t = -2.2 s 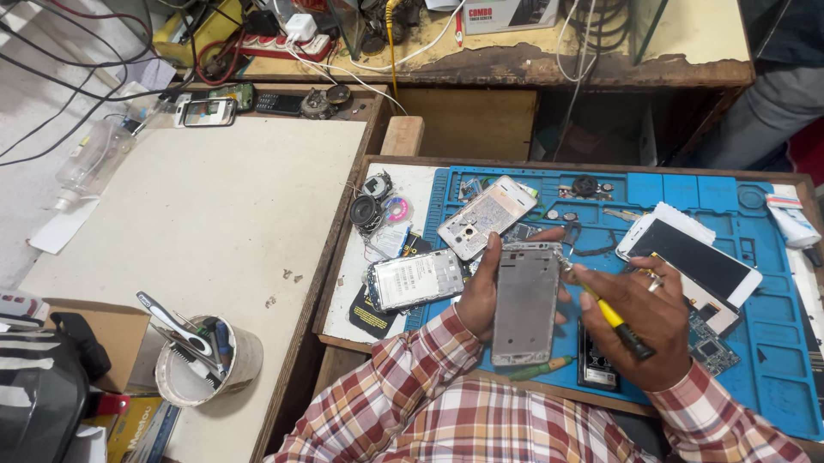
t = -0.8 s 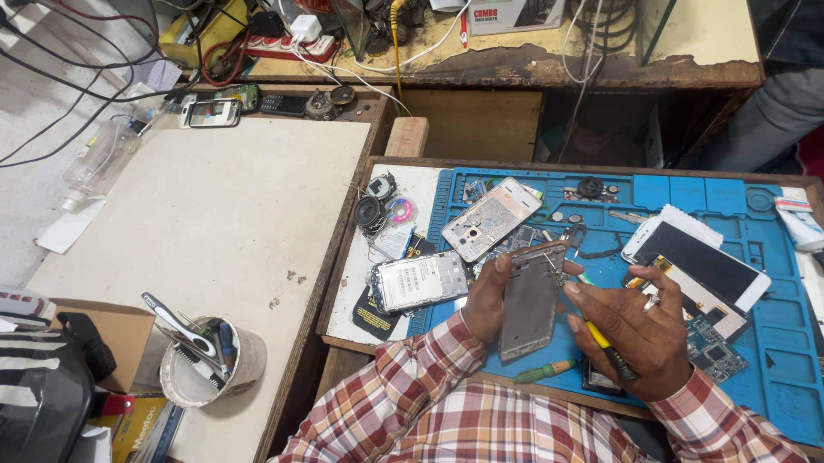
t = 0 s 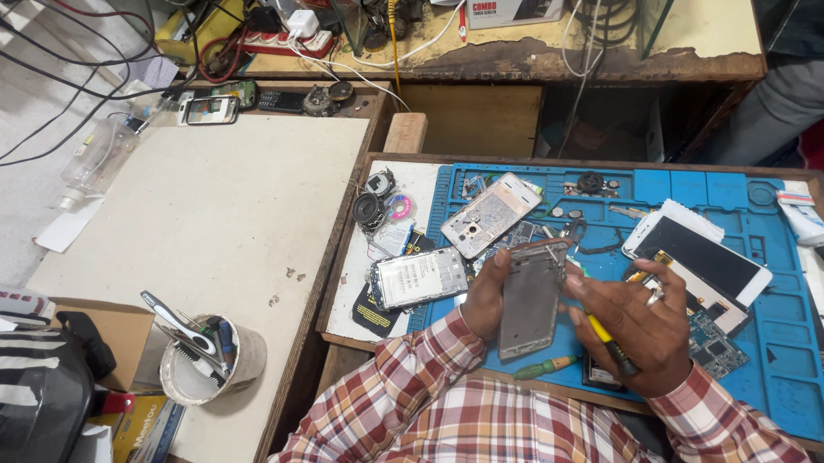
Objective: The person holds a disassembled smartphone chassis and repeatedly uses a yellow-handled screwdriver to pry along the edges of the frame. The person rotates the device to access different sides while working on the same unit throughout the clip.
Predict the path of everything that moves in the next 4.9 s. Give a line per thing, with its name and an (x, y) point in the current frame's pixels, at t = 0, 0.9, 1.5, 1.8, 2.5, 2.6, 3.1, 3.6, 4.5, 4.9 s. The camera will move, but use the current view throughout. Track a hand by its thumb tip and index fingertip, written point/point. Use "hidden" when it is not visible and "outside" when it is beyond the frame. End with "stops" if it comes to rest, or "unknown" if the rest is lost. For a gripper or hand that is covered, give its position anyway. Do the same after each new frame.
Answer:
gray smartphone chassis: (530, 302) (515, 279) (496, 263) (504, 271) (533, 311) (533, 312) (529, 298) (538, 307) (528, 298) (523, 292)
yellow-handled screwdriver: (596, 325) (586, 323) (571, 341) (552, 356) (590, 320) (590, 317) (605, 315) (595, 319) (622, 298) (616, 298)
left hand: (496, 249)/(560, 247) (476, 243)/(536, 222) (444, 215)/(514, 207) (454, 217)/(523, 211) (503, 239)/(575, 247) (504, 239)/(573, 249) (490, 231)/(555, 224) (502, 245)/(562, 229) (491, 242)/(551, 221) (486, 234)/(542, 217)
right hand: (574, 312)/(572, 281) (566, 313)/(559, 289) (553, 340)/(545, 323) (534, 359)/(518, 343) (567, 321)/(553, 284) (567, 318)/(557, 281) (581, 307)/(577, 271) (571, 305)/(572, 272) (600, 286)/(594, 257) (595, 288)/(587, 263)

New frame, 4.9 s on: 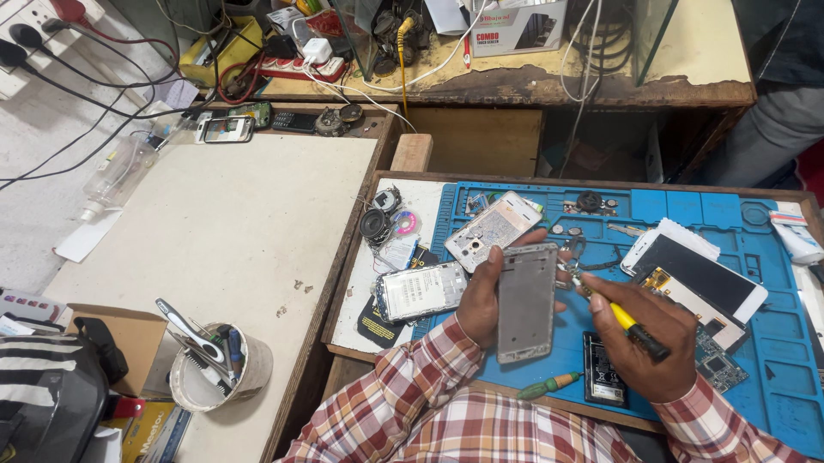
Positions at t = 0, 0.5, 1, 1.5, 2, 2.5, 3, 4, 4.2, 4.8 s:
gray smartphone chassis: (527, 304) (497, 269) (491, 266) (484, 261) (491, 268) (512, 293) (531, 321) (526, 304) (527, 305) (532, 311)
yellow-handled screwdriver: (617, 311) (593, 332) (594, 337) (580, 353) (562, 360) (552, 362) (594, 329) (619, 305) (621, 305) (593, 330)
left hand: (490, 246)/(545, 232) (447, 218)/(497, 200) (438, 218)/(487, 197) (427, 217)/(473, 193) (437, 219)/(484, 200) (473, 232)/(527, 221) (509, 254)/(567, 270) (492, 243)/(550, 235) (492, 244)/(549, 235) (502, 258)/(560, 247)
right hand: (596, 301)/(589, 277) (572, 331)/(559, 307) (572, 337)/(559, 316) (563, 346)/(555, 331) (545, 358)/(530, 341) (532, 363)/(514, 348) (573, 324)/(554, 299) (599, 297)/(593, 269) (599, 298)/(593, 269) (574, 318)/(573, 289)

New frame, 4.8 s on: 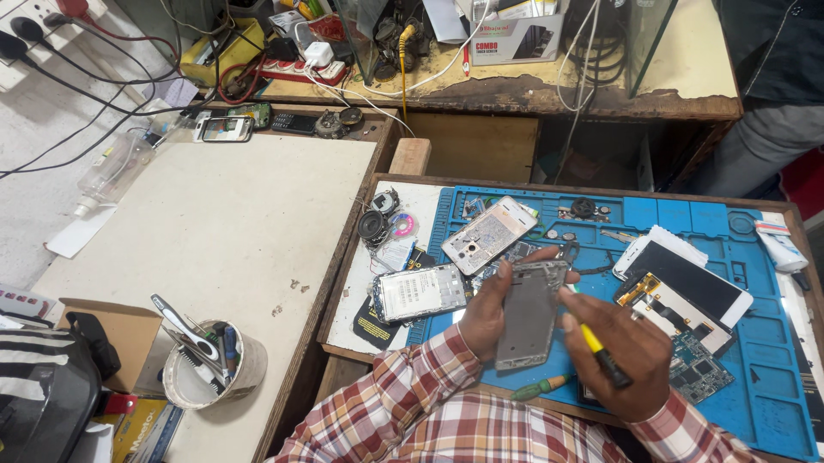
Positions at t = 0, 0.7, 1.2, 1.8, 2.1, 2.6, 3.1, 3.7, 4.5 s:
yellow-handled screwdriver: (588, 334) (571, 370) (614, 325) (611, 323) (602, 312) (596, 315) (592, 323) (590, 326) (578, 332)
left hand: (500, 262)/(556, 252) (505, 281)/(557, 257) (482, 252)/(542, 238) (488, 255)/(543, 238) (479, 240)/(544, 235) (491, 247)/(555, 246) (501, 252)/(560, 253) (494, 255)/(554, 251) (503, 258)/(563, 260)
right hand: (571, 322)/(569, 293) (551, 356)/(544, 326) (591, 314)/(585, 283) (589, 310)/(586, 279) (583, 303)/(579, 273) (574, 307)/(570, 275) (572, 316)/(566, 284) (569, 318)/(563, 286) (558, 331)/(551, 296)

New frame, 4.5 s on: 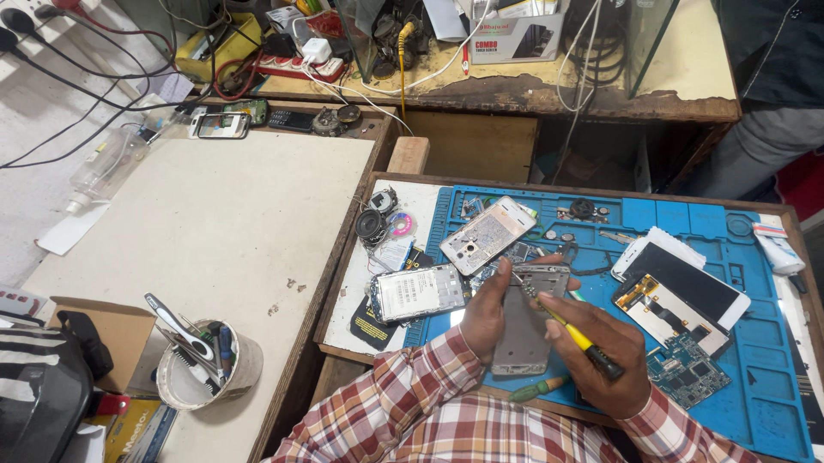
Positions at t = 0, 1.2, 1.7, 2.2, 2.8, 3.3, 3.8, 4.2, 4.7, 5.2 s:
gray smartphone chassis: (528, 319) (505, 291) (480, 267) (493, 280) (523, 318) (532, 332) (528, 328) (520, 311) (511, 300) (477, 266)
yellow-handled screwdriver: (574, 332) (581, 325) (562, 344) (541, 365) (565, 349) (600, 316) (583, 335) (614, 311) (587, 324) (554, 354)
left hand: (499, 257)/(559, 258) (464, 240)/(517, 225) (428, 222)/(478, 200) (449, 226)/(502, 215) (501, 246)/(553, 252) (509, 257)/(570, 270) (508, 254)/(564, 264) (494, 248)/(547, 245) (488, 247)/(531, 235) (429, 220)/(474, 195)
right hand: (554, 330)/(547, 295) (563, 320)/(555, 295) (546, 345)/(535, 324) (524, 367)/(507, 349) (543, 348)/(520, 341) (581, 311)/(566, 287) (563, 327)/(554, 296) (592, 299)/(584, 275) (571, 321)/(564, 297) (537, 348)/(527, 329)

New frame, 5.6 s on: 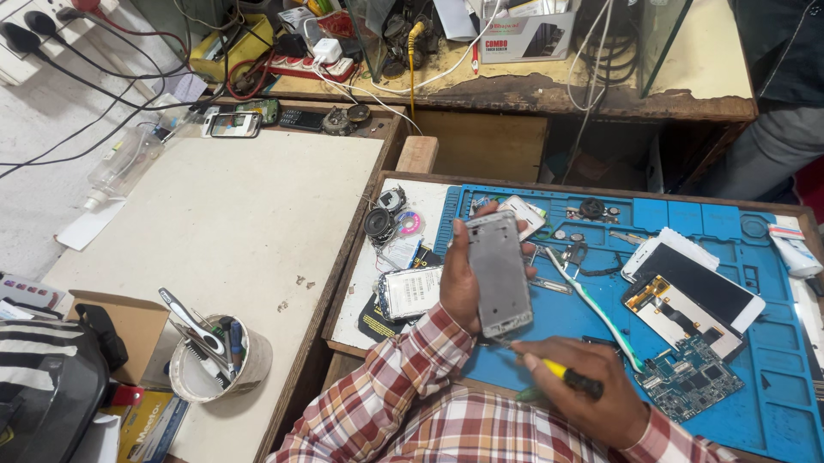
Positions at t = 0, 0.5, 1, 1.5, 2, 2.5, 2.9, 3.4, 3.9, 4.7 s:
gray smartphone chassis: (500, 274) (519, 299) (535, 318) (539, 322) (545, 335) (536, 312) (541, 328) (529, 301) (479, 252) (513, 293)
yellow-handled screwdriver: (551, 367) (561, 353) (586, 339) (589, 341) (610, 327) (635, 318) (590, 339) (618, 320) (571, 350) (549, 364)
left hand: (452, 223)/(498, 204) (477, 232)/(542, 231) (504, 247)/(565, 253) (511, 248)/(575, 258) (522, 255)/(587, 269) (505, 249)/(561, 247) (517, 258)/(573, 262) (499, 243)/(550, 235) (430, 202)/(481, 183) (474, 229)/(529, 223)
right hand: (533, 367)/(517, 348) (542, 350)/(521, 342) (565, 334)/(541, 321) (568, 335)/(545, 323) (588, 319)/(575, 292) (614, 305)/(608, 280) (574, 330)/(566, 301) (598, 309)/(592, 284) (555, 346)/(545, 320) (532, 361)/(514, 351)

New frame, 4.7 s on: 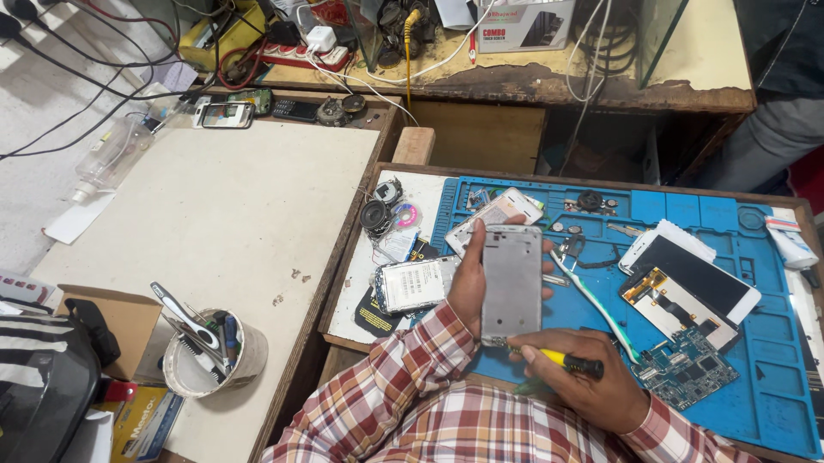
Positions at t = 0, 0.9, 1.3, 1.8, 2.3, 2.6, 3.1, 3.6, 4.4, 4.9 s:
gray smartphone chassis: (512, 286) (533, 323) (528, 306) (532, 316) (524, 299) (518, 292) (492, 266) (505, 280) (487, 261) (479, 256)
yellow-handled screwdriver: (548, 356) (601, 316) (628, 300) (588, 318) (609, 299) (596, 313) (577, 343) (565, 352) (584, 332) (576, 331)
left hand: (474, 221)/(528, 216) (519, 249)/(577, 266) (499, 241)/(553, 240) (516, 246)/(571, 255) (493, 240)/(542, 234) (482, 231)/(533, 224) (444, 213)/(492, 197) (465, 222)/(514, 214) (432, 210)/(481, 192) (421, 232)/(467, 188)
right hand: (532, 353)/(513, 343) (581, 308)/(570, 283) (607, 290)/(600, 268) (568, 310)/(561, 284) (589, 294)/(583, 270) (575, 307)/(567, 287) (558, 344)/(546, 324) (546, 355)/(539, 343) (563, 328)/(541, 315) (558, 330)/(548, 304)

